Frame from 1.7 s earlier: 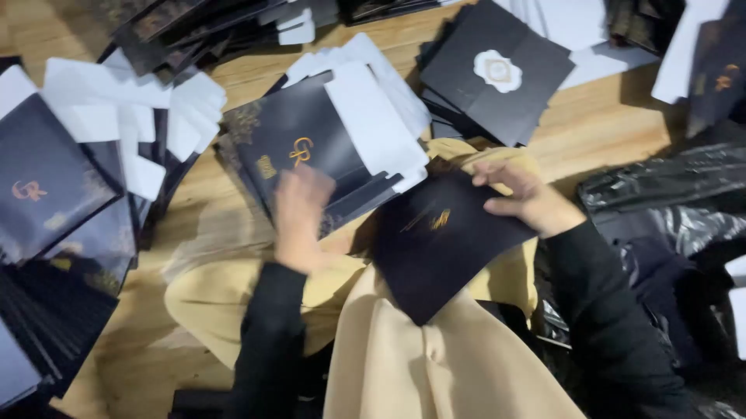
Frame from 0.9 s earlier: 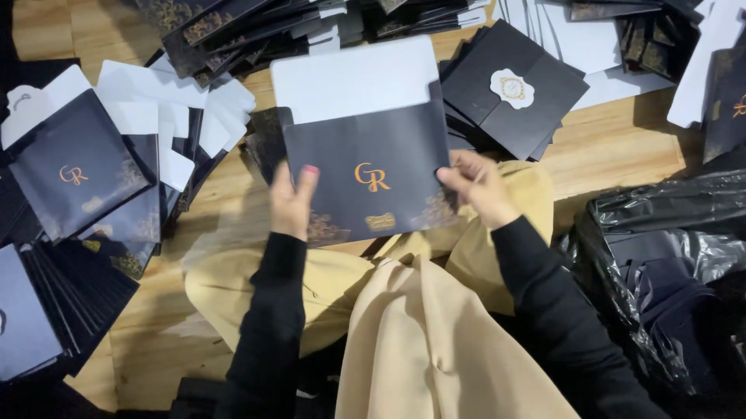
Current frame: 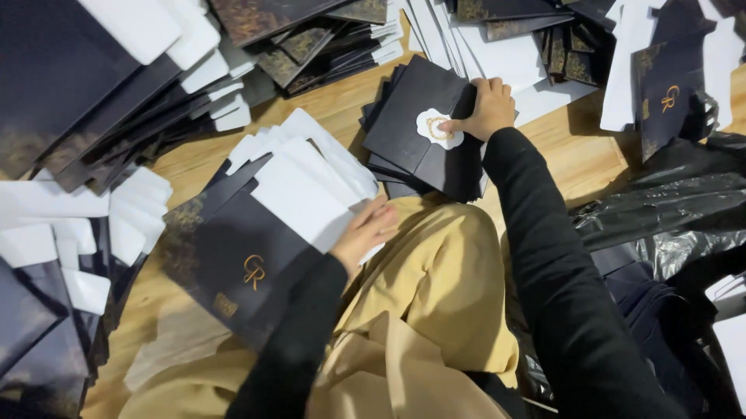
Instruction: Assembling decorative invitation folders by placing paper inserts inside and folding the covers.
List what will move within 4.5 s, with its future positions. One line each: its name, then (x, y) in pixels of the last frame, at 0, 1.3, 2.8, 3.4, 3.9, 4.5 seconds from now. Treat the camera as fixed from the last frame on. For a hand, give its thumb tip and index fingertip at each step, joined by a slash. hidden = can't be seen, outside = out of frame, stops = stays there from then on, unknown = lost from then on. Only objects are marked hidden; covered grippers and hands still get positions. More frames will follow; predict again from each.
navy GR envelope with white flap: (268, 242) (287, 290) (389, 291) (410, 296) (433, 299) (182, 233)
dark folded invitation with white and gold seal: (436, 128) (427, 226) (526, 303) (493, 321) hidden hidden
left hand: (392, 213)/(385, 198) (366, 289)/(360, 291) (427, 321)/(447, 317) (463, 316)/(462, 323) (385, 293)/(345, 259) (167, 364)/(158, 350)
right hand: (441, 129)/(477, 84) (481, 183)/(491, 148) (581, 289)/(599, 265) (496, 306)/(503, 286) (481, 306)/(484, 281) (499, 245)/(500, 230)

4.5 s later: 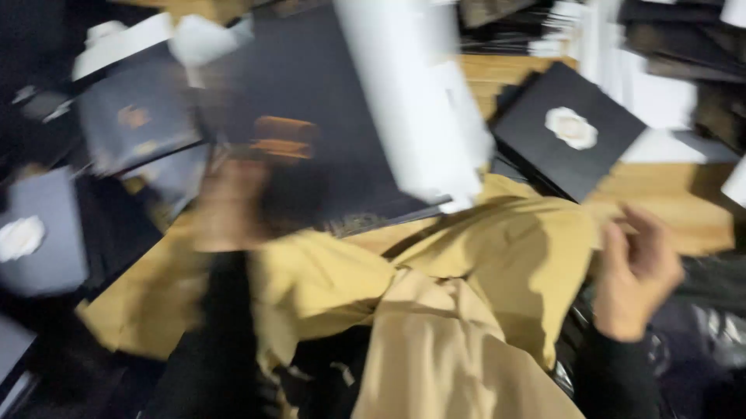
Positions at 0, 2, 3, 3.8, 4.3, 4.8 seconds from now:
navy GR envelope with white flap: (321, 116) (156, 146) stops
navy GR envelope with white flap: hidden (389, 147) (385, 157) (335, 169) (361, 188) (421, 243)
dark folded invitation with white and gold seal: (571, 128) (571, 128) (584, 143) (451, 135) (497, 145) (572, 246)
left hand: (267, 211)/(270, 195) (413, 201)/(438, 194) (378, 203)/(418, 162) (377, 191)/(385, 167) (420, 191)/(420, 184) (475, 273)/(478, 263)
right hand: (615, 224)/(625, 210) (745, 145)/(718, 139) (599, 138)/(653, 122) (500, 127)/(505, 125) (554, 134)/(573, 112) (640, 242)/(673, 220)

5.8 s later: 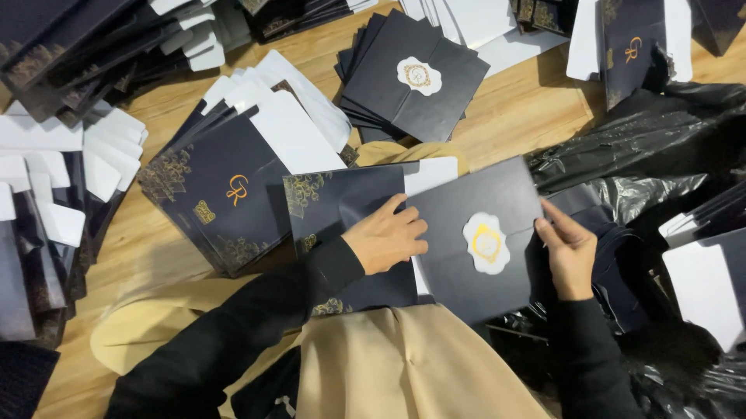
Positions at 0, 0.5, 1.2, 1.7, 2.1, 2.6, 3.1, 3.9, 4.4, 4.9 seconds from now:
navy GR envelope with white flap: (353, 236) (351, 219) (366, 232) (362, 234) (361, 236) (368, 220) (381, 199) (431, 213) (382, 212) outside
dark folded invitation with white and gold seal: (484, 243) (491, 209) (495, 229) (484, 231) (487, 229) (502, 226) (495, 211) hidden hidden hidden
left hand: (404, 256)/(416, 244) (400, 231)/(411, 233) (407, 258)/(416, 243) (414, 255)/(422, 248) (420, 255)/(416, 247) (422, 241)/(420, 243) (330, 185)/(304, 161) (383, 219)/(382, 213) (367, 210)/(353, 207) outside
right hand: (537, 220)/(546, 198) (551, 200)/(564, 181) (551, 223)/(565, 205) (542, 220)/(553, 196) (554, 220)/(559, 199) (571, 225)/(579, 204) (556, 214)/(567, 196) (495, 215)/(497, 198) (458, 208)/(463, 194) (427, 134)/(433, 111)

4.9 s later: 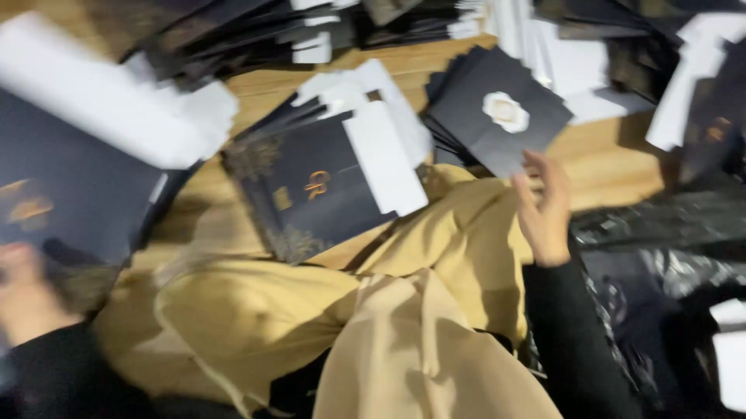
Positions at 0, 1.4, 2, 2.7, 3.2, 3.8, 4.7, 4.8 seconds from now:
navy GR envelope with white flap: (76, 175) hidden (114, 203) stops
navy GR envelope with white flap: (332, 178) (325, 177) (361, 204) (416, 250) (434, 258) (436, 262) (425, 259) (420, 253)
dark folded invitation with white and gold seal: (505, 112) (545, 78) (502, 168) (555, 265) (563, 280) (562, 280) (548, 278) (537, 276)
left hand: (57, 284)/(46, 253) (317, 241)/(349, 185) (413, 226)/(410, 226) (454, 277)/(466, 272) (472, 278)/(487, 252) (490, 220)/(480, 219) (485, 211)/(495, 194) (485, 211)/(493, 189)
right hand: (517, 174)/(526, 153) (601, 73)/(598, 80) (569, 145)/(586, 111) (616, 265)/(645, 240) (621, 283)/(647, 261) (625, 283)/(648, 259) (600, 274)/(629, 244) (586, 280)/(614, 249)

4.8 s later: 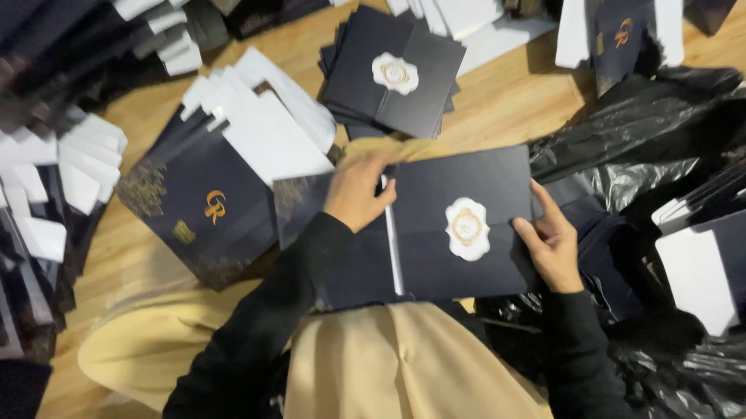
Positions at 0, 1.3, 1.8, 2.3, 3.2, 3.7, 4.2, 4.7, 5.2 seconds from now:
navy GR envelope with white flap: (338, 241) (357, 235) (347, 207) (122, 202) hidden hidden hidden hidden hidden
dark folded invitation with white and gold seal: (466, 229) (452, 223) (457, 177) hidden hidden hidden hidden hidden hidden
navy GR envelope with white flap: (227, 193) (227, 193) (227, 193) (227, 193) (227, 193) (227, 193) (227, 193) (227, 181) (205, 201)
dark folded invitation with white and gold seal: (395, 73) (395, 73) (395, 73) (395, 73) (395, 73) (390, 50) (410, 64) (432, 37) (314, 125)
left hand: (395, 179)/(395, 154) (294, 210)/(288, 205) (278, 199)/(283, 194) (85, 297)/(111, 253) (251, 228)/(254, 213) (354, 95)/(336, 64) (371, 109)/(355, 103) (272, 176)/(299, 131) (252, 166)/(250, 170)
right hand: (515, 220)/(533, 183) (501, 209)/(515, 175) (503, 151)/(504, 140) (425, 98)/(437, 78) (434, 65)/(456, 49) (418, 54)/(467, 29) (437, 73)/(464, 68) (481, 30)/(489, 17) (353, 98)/(354, 71)

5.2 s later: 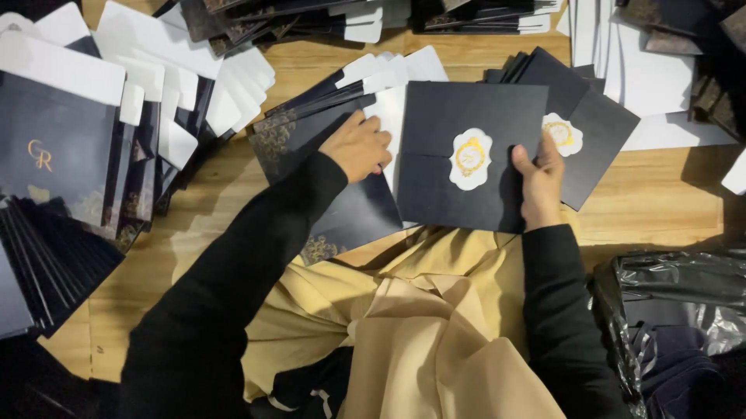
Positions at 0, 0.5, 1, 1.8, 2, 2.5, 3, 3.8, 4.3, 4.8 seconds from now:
navy GR envelope with white flap: (338, 186) (365, 109) (417, 118) outside outside outside hidden hidden hidden hidden
dark folded invitation with white and gold seal: (471, 158) (583, 145) (582, 132) (553, 121) (551, 120) (562, 121) (569, 129) (501, 146) (452, 145) (471, 138)
left hand: (379, 164)/(375, 167) (370, 90)/(362, 92) (404, 96)/(402, 64) (370, 176)/(372, 146) (453, 164)/(457, 126) (508, 145)/(490, 126) (516, 181)/(501, 149) (340, 220)/(376, 172) (335, 165)/(356, 136) (323, 127)/(332, 105)
right hand: (515, 146)/(529, 121) (636, 160)/(667, 136) (490, 184)/(495, 186) (571, 142)/(607, 152) (568, 144)/(609, 157) (586, 150)/(610, 157) (589, 131)/(614, 142) (551, 139)/(556, 137) (503, 132)/(512, 121) (524, 134)/(537, 127)

